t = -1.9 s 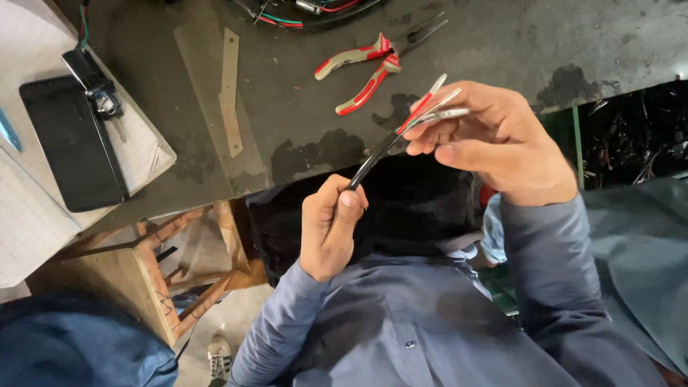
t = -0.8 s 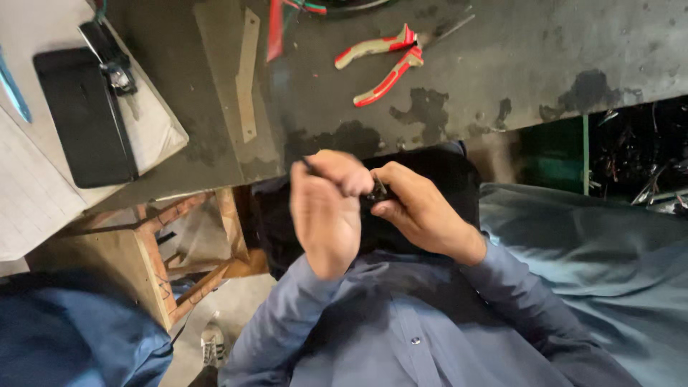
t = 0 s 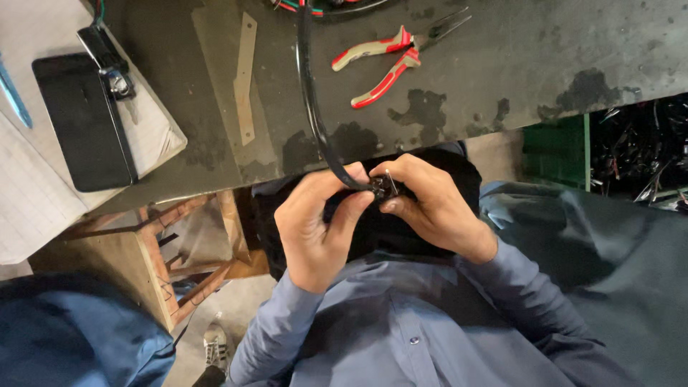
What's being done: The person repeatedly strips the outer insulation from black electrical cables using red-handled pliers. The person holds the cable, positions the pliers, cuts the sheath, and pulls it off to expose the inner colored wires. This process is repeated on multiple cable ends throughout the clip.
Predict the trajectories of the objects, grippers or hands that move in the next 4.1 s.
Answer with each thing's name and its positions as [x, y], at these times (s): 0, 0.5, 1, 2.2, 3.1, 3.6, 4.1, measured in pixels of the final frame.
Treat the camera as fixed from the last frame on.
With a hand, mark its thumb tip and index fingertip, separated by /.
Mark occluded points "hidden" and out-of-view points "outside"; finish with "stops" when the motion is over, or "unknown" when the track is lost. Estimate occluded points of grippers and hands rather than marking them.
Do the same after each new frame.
red-handled needle-nose pliers: [405, 51] [405, 51] [405, 51] [404, 196] [383, 202] [389, 208] [380, 219]
black sleeved cable with switch: [313, 113] [317, 121] [318, 145] [366, 107] [362, 105] [346, 134] [334, 203]
left hand: [370, 197]/[358, 174] [376, 192]/[357, 170] [382, 213]/[388, 186] [417, 201]/[422, 172] [385, 209]/[372, 204] [399, 211]/[396, 185] [394, 212]/[385, 196]
right hand: [379, 208]/[378, 173] [377, 207]/[373, 167] [395, 205]/[392, 188] [430, 215]/[411, 176] [414, 184]/[415, 158] [428, 232]/[431, 214] [412, 256]/[417, 227]

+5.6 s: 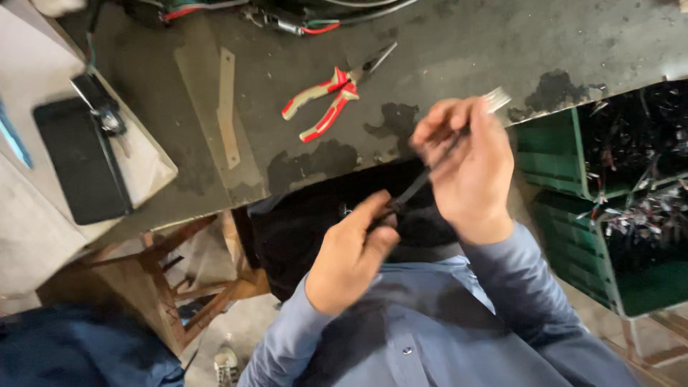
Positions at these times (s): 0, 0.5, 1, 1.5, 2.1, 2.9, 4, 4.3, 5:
red-handled needle-nose pliers: [343, 85] [343, 85] [343, 85] [343, 85] [343, 85] [343, 85] [345, 212] [352, 218] [354, 222]
black sleeved cable with switch: [417, 185] [277, 197] [282, 155] [289, 158] [279, 182] [393, 120] [317, 129] [307, 133] [293, 199]
left hand: [389, 223]/[391, 208] [283, 226]/[315, 231] [280, 188]/[313, 200] [341, 201]/[329, 179] [372, 218]/[373, 192] [363, 148]/[311, 83] [348, 224]/[336, 212] [357, 225]/[341, 223] [369, 210]/[354, 196]
right hand: [432, 133]/[398, 156] [356, 233]/[361, 213] [354, 227]/[360, 201] [351, 214]/[350, 185] [365, 221]/[367, 197] [405, 194]/[392, 176] [367, 200]/[360, 178] [372, 197]/[368, 177] [388, 252]/[389, 230]

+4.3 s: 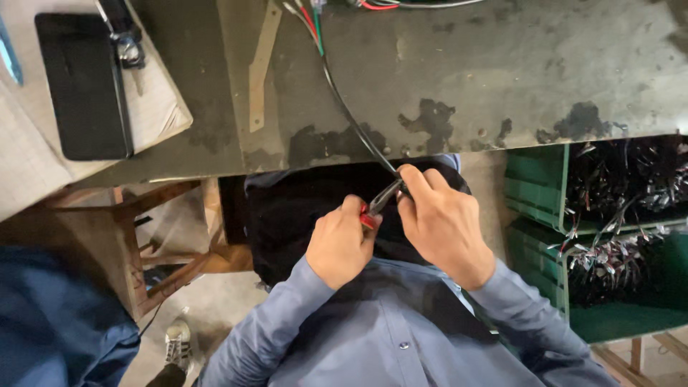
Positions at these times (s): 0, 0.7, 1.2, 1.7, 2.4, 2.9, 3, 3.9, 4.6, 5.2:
red-handled needle-nose pliers: [372, 213] [395, 220] [370, 161] [423, 43] [423, 43] [423, 43] [423, 43] [423, 43] [423, 43] [401, 101]
black sleeved cable with switch: [349, 116] [331, 183] hidden hidden hidden hidden hidden hidden hidden hidden
black sleeved cable with switch: hidden hidden hidden hidden [440, 195] [328, 172] [343, 118] [336, 118] [340, 139] [431, 54]
left hand: [375, 221]/[359, 216] [402, 210]/[395, 193] [372, 176]/[366, 153] unknown
right hand: [402, 197]/[403, 175] [420, 256]/[424, 234] [522, 187]/[531, 161] [403, 222]/[416, 195] [509, 148]/[480, 175] [376, 229]/[378, 205] [384, 220]/[382, 196] [384, 228]/[387, 192] [404, 211]/[401, 199] [450, 151]/[452, 130]

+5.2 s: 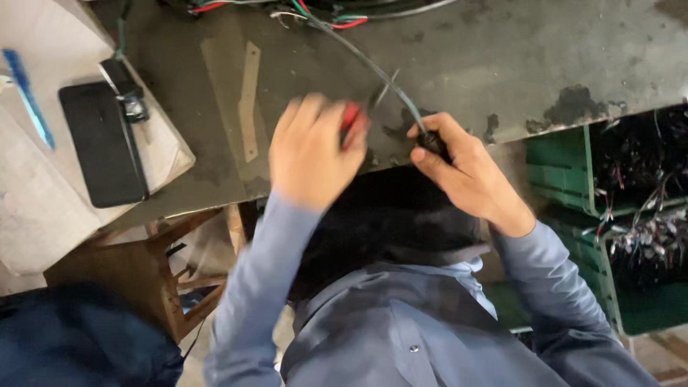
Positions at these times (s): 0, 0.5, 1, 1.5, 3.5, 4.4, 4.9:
red-handled needle-nose pliers: [353, 118] [384, 195] [359, 205] [365, 199] [372, 94] stops
black sleeved cable with switch: [376, 70] [337, 143] [320, 139] [322, 134] hidden hidden hidden
black sleeved cable with switch: hidden hidden hidden hidden [327, 3] [398, 199] [279, 193]
left hand: [366, 129]/[355, 107] [398, 201]/[391, 185] [366, 213]/[355, 200] [375, 212]/[360, 198] [354, 16]/outside [396, 214]/[390, 206] [290, 215]/[323, 222]
right hand: [414, 154]/[413, 134] [404, 204]/[389, 167] [386, 190]/[382, 168] [392, 193]/[396, 172] [369, 202]/[375, 160] [407, 165]/[403, 184] [366, 235]/[365, 218]

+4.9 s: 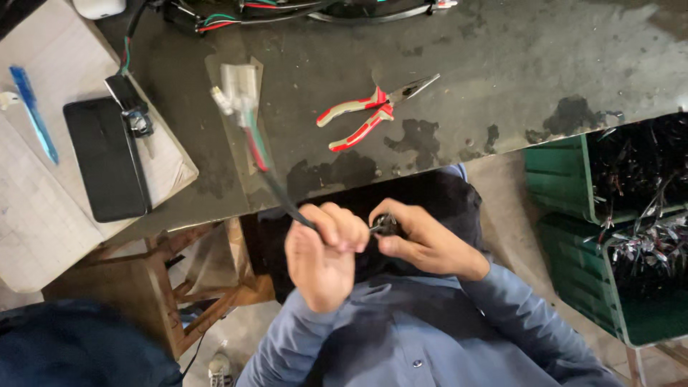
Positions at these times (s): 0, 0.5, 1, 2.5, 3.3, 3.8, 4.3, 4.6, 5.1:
red-handled needle-nose pliers: [381, 105] [381, 105] [381, 105] [381, 105] [389, 221] [371, 227] [381, 232] [391, 244] [369, 234]
black sleeved cable with switch: [286, 202] [315, 146] [304, 157] [381, 134] [340, 173] [335, 150] [343, 156] [324, 242] [435, 163]
left hand: [298, 226]/[330, 234] [376, 226]/[359, 189] [370, 232]/[356, 211] [401, 186]/[364, 120] [396, 226]/[392, 204] [378, 236]/[367, 221] [391, 234]/[381, 220] [401, 227]/[391, 213] [375, 230]/[365, 216]
right hand: [372, 246]/[371, 227] [384, 238]/[377, 207] [376, 246]/[371, 216] [431, 220]/[413, 194] [407, 235]/[388, 208] [397, 219]/[390, 194] [399, 223]/[407, 204] [422, 284]/[413, 257] [441, 206]/[456, 203]

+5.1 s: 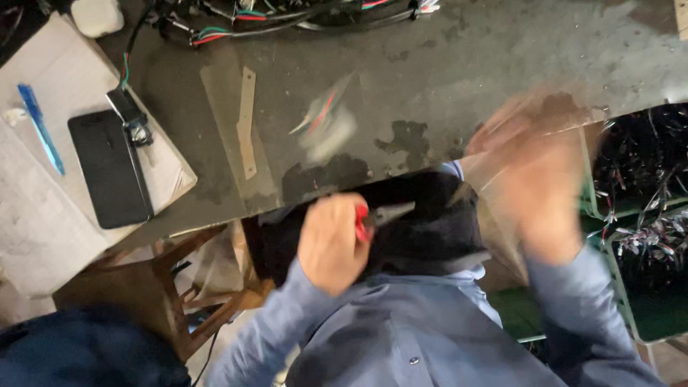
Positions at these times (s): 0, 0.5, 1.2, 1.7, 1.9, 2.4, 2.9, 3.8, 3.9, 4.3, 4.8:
red-handled needle-nose pliers: [363, 221] [380, 68] stops
black sleeved cable with switch: hidden outside [418, 170] [390, 187] [271, 163] [379, 215] [414, 219] [323, 150] [327, 153] [292, 151] [287, 174]
left hand: [373, 222]/[363, 208] [286, 15]/outside [389, 200]/[392, 209] [360, 201]/[362, 209] [295, 195]/[321, 216] [353, 226]/[372, 233] [393, 228]/[395, 234] [365, 221]/[364, 198] [375, 226]/[358, 200] [361, 224]/[350, 208] [372, 226]/[374, 203]
right hand: [437, 194]/[451, 190] [415, 187]/[434, 142] [477, 90]/[445, 128] [364, 227]/[371, 206] [371, 230]/[364, 213] [378, 207]/[363, 221] [572, 125]/[497, 200] [377, 239]/[371, 221] [373, 235]/[366, 213] [368, 234]/[360, 207] [378, 231]/[384, 211]

